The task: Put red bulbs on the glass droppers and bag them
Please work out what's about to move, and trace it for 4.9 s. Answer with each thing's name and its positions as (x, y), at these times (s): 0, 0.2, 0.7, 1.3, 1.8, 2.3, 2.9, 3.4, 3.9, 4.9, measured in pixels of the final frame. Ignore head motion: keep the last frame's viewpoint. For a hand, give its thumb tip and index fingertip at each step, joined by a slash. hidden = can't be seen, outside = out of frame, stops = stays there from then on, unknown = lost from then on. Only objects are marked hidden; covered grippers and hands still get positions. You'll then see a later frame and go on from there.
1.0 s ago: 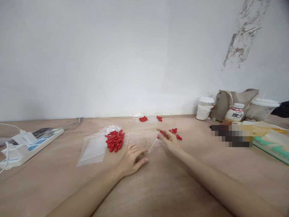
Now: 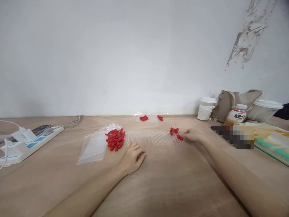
red rubber bulb: (181, 139) (181, 138) (183, 134) (162, 134) (156, 148) (155, 150) (157, 152) (157, 154) (164, 134) (179, 131)
clear glass dropper tube: hidden hidden hidden (149, 136) (145, 148) (146, 151) (147, 152) (149, 154) (154, 143) (177, 138)
left hand: (145, 154)/(145, 155) (141, 149)/(139, 150) (144, 137)/(140, 137) (146, 137)/(144, 138) (141, 149)/(144, 148) (138, 151)/(146, 150) (141, 154)/(148, 152) (144, 155)/(150, 154) (146, 153)/(150, 145) (145, 152)/(146, 152)
right hand: (180, 134)/(185, 135) (180, 138)/(186, 141) (184, 136)/(186, 137) (162, 136)/(158, 132) (155, 150)/(151, 149) (155, 151)/(152, 151) (154, 155)/(153, 154) (153, 156)/(152, 155) (160, 133)/(160, 133) (181, 129)/(182, 131)

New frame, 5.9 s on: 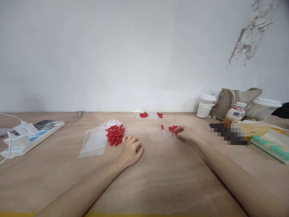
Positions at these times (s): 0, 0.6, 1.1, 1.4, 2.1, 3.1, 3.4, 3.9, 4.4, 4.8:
glass dropper with red bulb: hidden (179, 132) (182, 139) stops
red rubber bulb: hidden hidden (183, 126) (184, 129) (158, 135) (154, 145) (154, 148) (154, 149) (175, 128) (184, 127)
clear glass dropper tube: hidden hidden hidden hidden (144, 142) (145, 146) (147, 148) (147, 149) (167, 121) (182, 133)
left hand: (143, 147)/(141, 149) (140, 145)/(140, 145) (140, 137)/(136, 135) (141, 133)/(138, 133) (140, 142)/(141, 144) (140, 147)/(146, 147) (138, 149)/(147, 149) (142, 149)/(148, 149) (140, 147)/(141, 136) (140, 147)/(143, 139)
right hand: (177, 136)/(175, 132) (183, 131)/(180, 128) (186, 126)/(184, 123) (180, 127)/(179, 127) (160, 135)/(156, 136) (153, 147)/(151, 149) (153, 150)/(150, 150) (152, 150)/(150, 151) (173, 128)/(172, 129) (185, 129)/(182, 128)

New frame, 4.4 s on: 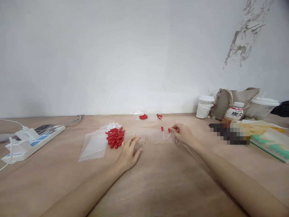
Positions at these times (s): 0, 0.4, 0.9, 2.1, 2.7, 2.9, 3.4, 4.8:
glass dropper with red bulb: (171, 133) (171, 133) (171, 133) (171, 133) (171, 133) (171, 132) (176, 133) (177, 135)
glass dropper with red bulb: (181, 141) (181, 141) (181, 141) (186, 138) hidden hidden hidden (186, 138)
red rubber bulb: (174, 129) (183, 128) hidden hidden hidden hidden hidden hidden
clear glass dropper tube: (166, 123) (182, 134) hidden hidden hidden hidden hidden hidden
left hand: (140, 149)/(141, 138) (140, 149)/(142, 142) (140, 150)/(143, 144) (141, 150)/(143, 145) (141, 150)/(143, 146) (141, 150)/(143, 146) (141, 150)/(143, 147) (123, 135)/(124, 134)
right hand: (172, 129)/(171, 131) (185, 130)/(182, 130) (184, 131)/(180, 130) (182, 131)/(190, 135) (171, 129)/(177, 134) (169, 131)/(175, 133) (176, 133)/(176, 133) (157, 146)/(152, 143)

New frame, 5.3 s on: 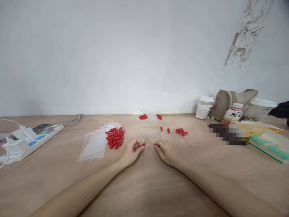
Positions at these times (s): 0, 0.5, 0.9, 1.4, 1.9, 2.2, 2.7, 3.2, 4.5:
red rubber bulb: (141, 145) (143, 146) (144, 150) (143, 152) (144, 153) (144, 151) (153, 132) (179, 130) hidden
clear glass dropper tube: (152, 145) (152, 146) (152, 149) (152, 151) (152, 152) (152, 151) (162, 137) (181, 137) hidden
left hand: (144, 147)/(142, 146) (143, 148)/(146, 147) (145, 151)/(148, 152) (146, 152)/(147, 154) (147, 154)/(148, 155) (147, 153)/(148, 153) (144, 153)/(145, 140) (143, 152)/(146, 145) (127, 141)/(122, 140)
right hand: (156, 146)/(154, 147) (156, 147)/(153, 149) (155, 148)/(152, 150) (155, 151)/(154, 154) (153, 151)/(154, 156) (153, 151)/(155, 156) (164, 138)/(164, 142) (177, 133)/(180, 133) (173, 133)/(176, 136)

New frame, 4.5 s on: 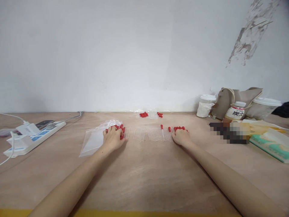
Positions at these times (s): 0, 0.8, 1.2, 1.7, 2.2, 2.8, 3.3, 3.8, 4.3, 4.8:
red rubber bulb: hidden hidden (133, 133) (146, 147) (145, 143) (146, 148) (146, 149) (157, 125) (174, 128) (172, 128)
clear glass dropper tube: hidden hidden (166, 136) (155, 142) (154, 143) (154, 147) (153, 150) (165, 131) (177, 135) hidden
left hand: (127, 138)/(122, 136) (120, 139)/(120, 137) (130, 137)/(132, 137) (146, 147)/(148, 147) (146, 145)/(147, 146) (148, 148)/(149, 150) (150, 151)/(149, 152) (145, 147)/(143, 135) (146, 149)/(148, 143) (146, 147)/(146, 146)
right hand: (173, 131)/(176, 134) (171, 132)/(172, 134) (167, 134)/(166, 135) (158, 143)/(154, 144) (158, 144)/(154, 145) (157, 147)/(154, 149) (153, 149)/(155, 154) (165, 132)/(164, 135) (173, 130)/(175, 131) (172, 132)/(173, 135)

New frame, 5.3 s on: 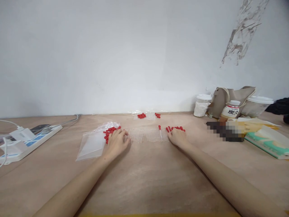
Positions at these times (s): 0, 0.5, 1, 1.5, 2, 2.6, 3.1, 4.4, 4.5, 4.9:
red rubber bulb: hidden (120, 137) (127, 134) (139, 143) (141, 143) (143, 147) (142, 146) (143, 148) (143, 148) (150, 137)
clear glass dropper tube: hidden (164, 136) (154, 137) (149, 141) (150, 143) (150, 145) (149, 145) (149, 147) (149, 147) (158, 139)
left hand: (130, 138)/(128, 138) (124, 139)/(121, 139) (129, 137)/(131, 132) (142, 143)/(141, 140) (144, 145)/(145, 143) (146, 147)/(146, 148) (145, 146)/(145, 147) (145, 148)/(147, 150) (145, 149)/(148, 149) (143, 152)/(147, 141)
right hand: (169, 131)/(172, 135) (166, 134)/(164, 133) (162, 139)/(158, 139) (155, 143)/(152, 143) (155, 144)/(152, 144) (156, 145)/(151, 145) (153, 144)/(152, 148) (152, 147)/(153, 150) (152, 147)/(153, 150) (161, 139)/(160, 140)

